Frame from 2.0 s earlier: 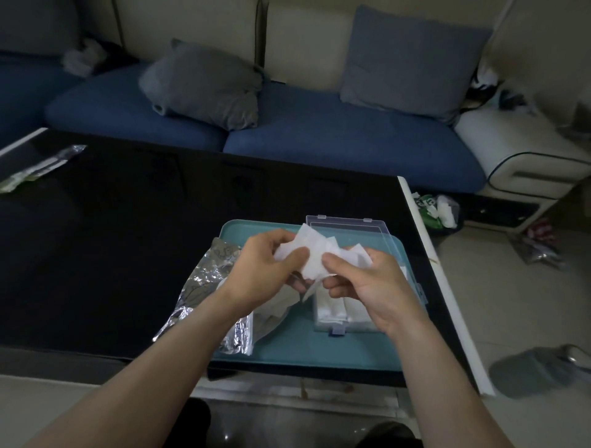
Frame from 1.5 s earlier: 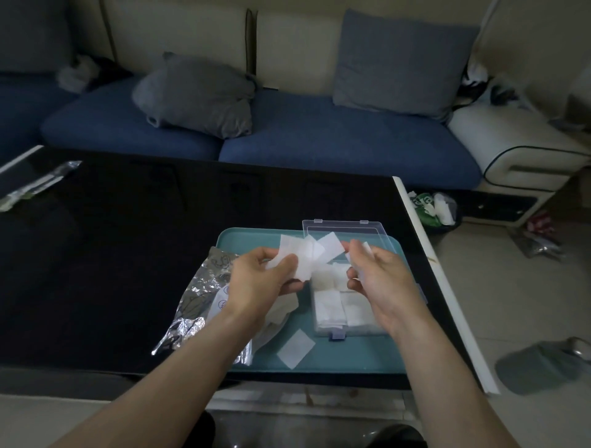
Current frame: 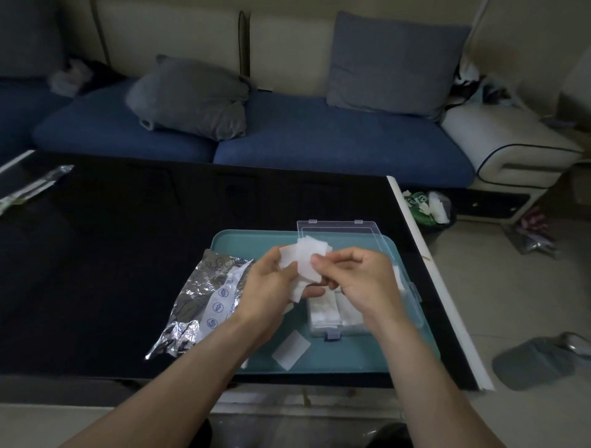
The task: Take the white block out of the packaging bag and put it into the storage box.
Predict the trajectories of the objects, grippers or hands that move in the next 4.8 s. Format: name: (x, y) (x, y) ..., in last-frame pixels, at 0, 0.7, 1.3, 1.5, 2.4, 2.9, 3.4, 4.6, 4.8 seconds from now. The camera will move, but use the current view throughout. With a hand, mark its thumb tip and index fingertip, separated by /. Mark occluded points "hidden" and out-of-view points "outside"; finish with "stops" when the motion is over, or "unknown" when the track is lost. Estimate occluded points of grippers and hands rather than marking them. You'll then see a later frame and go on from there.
stack of white square pads: (305, 260) (319, 252) (319, 255) (322, 264) (310, 292) (279, 288) (272, 283) (306, 307) (307, 307)
left hand: (297, 265)/(306, 255) (308, 270)/(316, 260) (296, 260)/(293, 262) (326, 289)/(309, 277) (325, 284)/(338, 268) (294, 265)/(293, 265) (285, 275)/(289, 270) (331, 289)/(338, 287) (339, 291)/(340, 286)
right hand: (310, 260)/(321, 260) (325, 245)/(325, 239) (334, 248)/(333, 242) (325, 257)/(325, 248) (298, 320)/(294, 245) (316, 329)/(305, 304) (308, 352)/(292, 341) (297, 353)/(298, 254) (295, 336)/(302, 256)

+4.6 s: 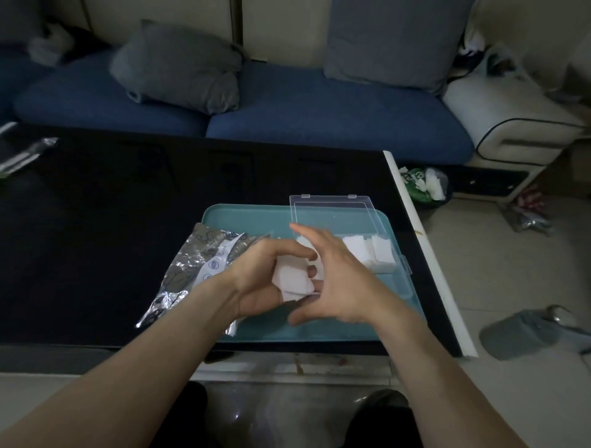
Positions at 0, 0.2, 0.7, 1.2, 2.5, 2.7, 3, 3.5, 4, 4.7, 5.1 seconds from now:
clear plastic storage box: (368, 260) (368, 260) (368, 260) (368, 260) (368, 260) (368, 260) (368, 260) (368, 260) (368, 260) (368, 260) (354, 272)
stack of white square pads: (294, 276) (294, 276) (306, 267) (304, 265) (307, 277) (309, 270) (314, 267) (312, 271) (304, 286) (316, 299) (368, 281)
left hand: (318, 258)/(326, 257) (326, 260)/(328, 256) (325, 261)/(327, 251) (332, 275)/(334, 264) (327, 312)/(328, 305) (332, 310)/(344, 290) (332, 305)/(359, 278) (340, 273)/(337, 268) (328, 274)/(330, 271) (335, 325)/(334, 316) (321, 278)/(329, 264)
right hand: (284, 321)/(286, 225) (282, 305)/(290, 227) (289, 294)/(291, 239) (286, 302)/(298, 233) (318, 279)/(303, 261) (320, 266)/(307, 250) (322, 293)/(303, 231) (299, 299)/(306, 246) (292, 303)/(295, 229) (324, 297)/(322, 287) (370, 270)/(372, 263)

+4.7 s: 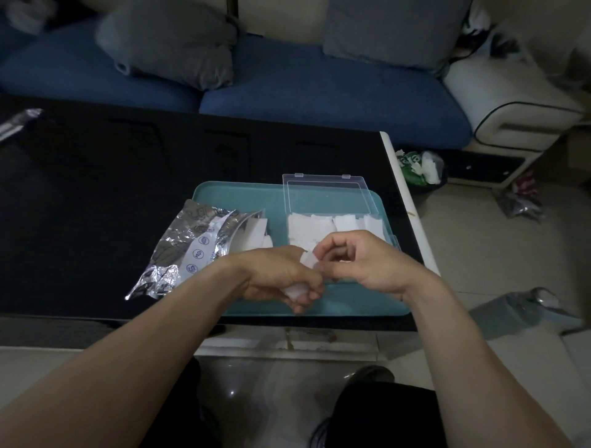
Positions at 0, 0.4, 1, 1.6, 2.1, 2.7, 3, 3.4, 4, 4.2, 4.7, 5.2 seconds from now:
silver foil packaging bag: (192, 249) (192, 249) (192, 249) (192, 249) (201, 267) (202, 270) (205, 265) (206, 263) (206, 258) (189, 248) (188, 240) (184, 232)
clear plastic storage box: (340, 229) (341, 246) stops
stack of white square pads: (305, 272) (357, 258) (358, 256) (347, 259) stops
stack of white square pads: hidden hidden hidden hidden hidden hidden hidden hidden hidden hidden (248, 239) (261, 227)
left hand: (323, 298)/(322, 289) (312, 254)/(320, 240) (327, 276)/(329, 261) (327, 268)/(333, 249) (221, 239)/(223, 231) (218, 239)/(218, 236) (240, 251)/(219, 226) (239, 268)/(228, 235) (232, 271)/(229, 229) (246, 258)/(257, 214) (242, 253)/(243, 227) (251, 244)/(268, 220)
right hand: (313, 271)/(311, 262) (361, 248)/(363, 241) (366, 244)/(367, 237) (360, 253)/(354, 247) (254, 265)/(253, 248) (253, 259)/(248, 251) (255, 256)/(249, 250) (256, 274)/(246, 249) (250, 243)/(255, 247) (250, 246)/(252, 244) (251, 238)/(256, 244) (243, 248)/(255, 241)

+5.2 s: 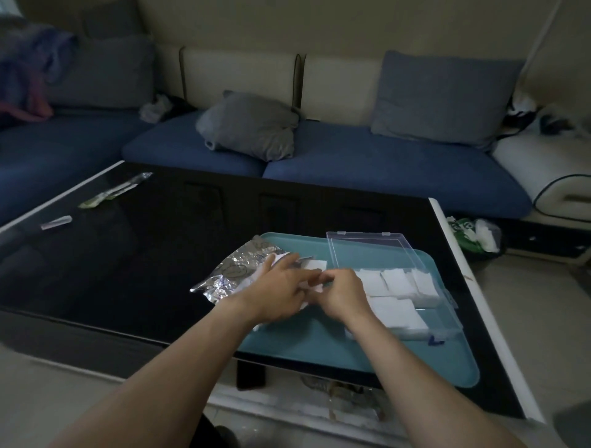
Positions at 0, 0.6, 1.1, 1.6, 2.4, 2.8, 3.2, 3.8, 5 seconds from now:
stack of white square pads: (317, 273) (330, 269) (360, 280) (363, 267) (348, 256) (321, 278) (282, 222) (279, 251) (293, 258)
left hand: (307, 288)/(323, 268) (301, 253)/(314, 246) (351, 277)/(353, 272) (350, 259)/(365, 262) (339, 240)/(362, 248) (343, 248)/(356, 265) (287, 217)/(298, 219) (286, 251)/(274, 256) (292, 258)/(306, 259)
right hand: (299, 292)/(310, 287) (346, 273)/(349, 264) (372, 275)/(378, 263) (368, 260)/(379, 253) (350, 248)/(361, 253) (325, 268)/(328, 260) (329, 258)/(335, 235) (304, 269)/(316, 254) (296, 292)/(299, 288)

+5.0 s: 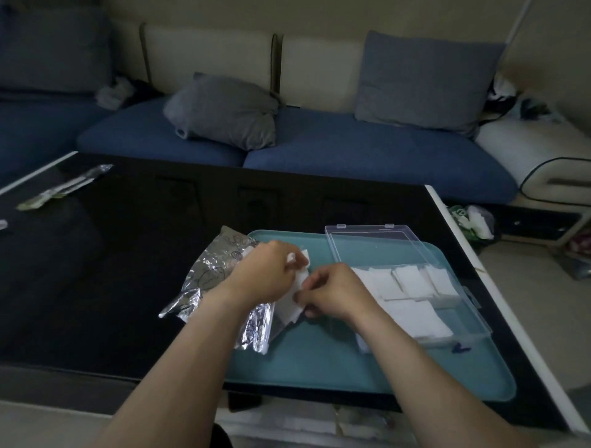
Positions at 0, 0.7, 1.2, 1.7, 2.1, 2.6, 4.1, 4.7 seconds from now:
silver foil packaging bag: (222, 282) (208, 292) stops
stack of white square pads: (292, 260) (333, 242) (353, 236) (383, 274) (378, 263) (373, 297) (364, 235) (370, 263)
left hand: (291, 261)/(306, 260) (323, 218)/(330, 253) (338, 228)/(349, 238) (379, 268)/(376, 281) (361, 280)/(361, 274) (383, 295)/(374, 307) (328, 221)/(339, 226) (345, 253)/(343, 259)
right hand: (298, 302)/(302, 297) (350, 241)/(353, 232) (388, 221)/(394, 216) (381, 253)/(382, 247) (412, 233)/(412, 223) (377, 291)/(380, 264) (384, 250)/(379, 245) (379, 268)/(376, 257)

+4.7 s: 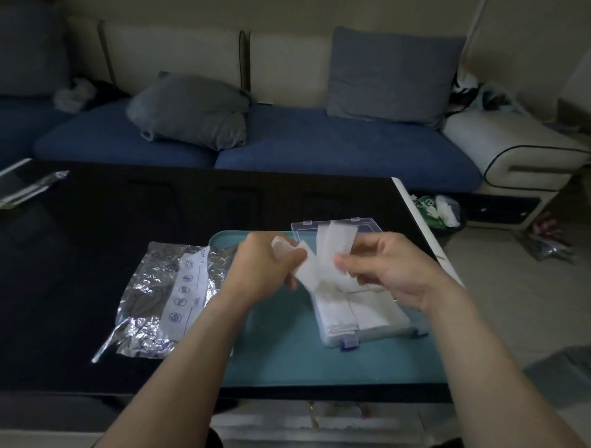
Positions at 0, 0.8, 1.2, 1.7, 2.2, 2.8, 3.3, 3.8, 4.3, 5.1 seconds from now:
stack of white square pads: (325, 258) (310, 249) (306, 273) (307, 273) (326, 296) (393, 299) (408, 303) (407, 304) (407, 303) (411, 307)
left hand: (300, 250)/(299, 256) (337, 244)/(341, 259) (333, 272)/(334, 263) (334, 278)/(337, 264) (362, 271)/(374, 284) (355, 300)/(375, 301) (366, 306)/(370, 310) (367, 308)/(370, 312) (368, 307)/(369, 314) (252, 276)/(229, 251)
right hand: (332, 262)/(331, 251) (305, 274)/(321, 259) (296, 301)/(290, 244) (296, 310)/(292, 246) (333, 301)/(324, 278) (398, 291)/(384, 279) (421, 291)/(405, 285) (424, 286)/(427, 279) (416, 311)/(407, 303) (278, 282)/(267, 266)

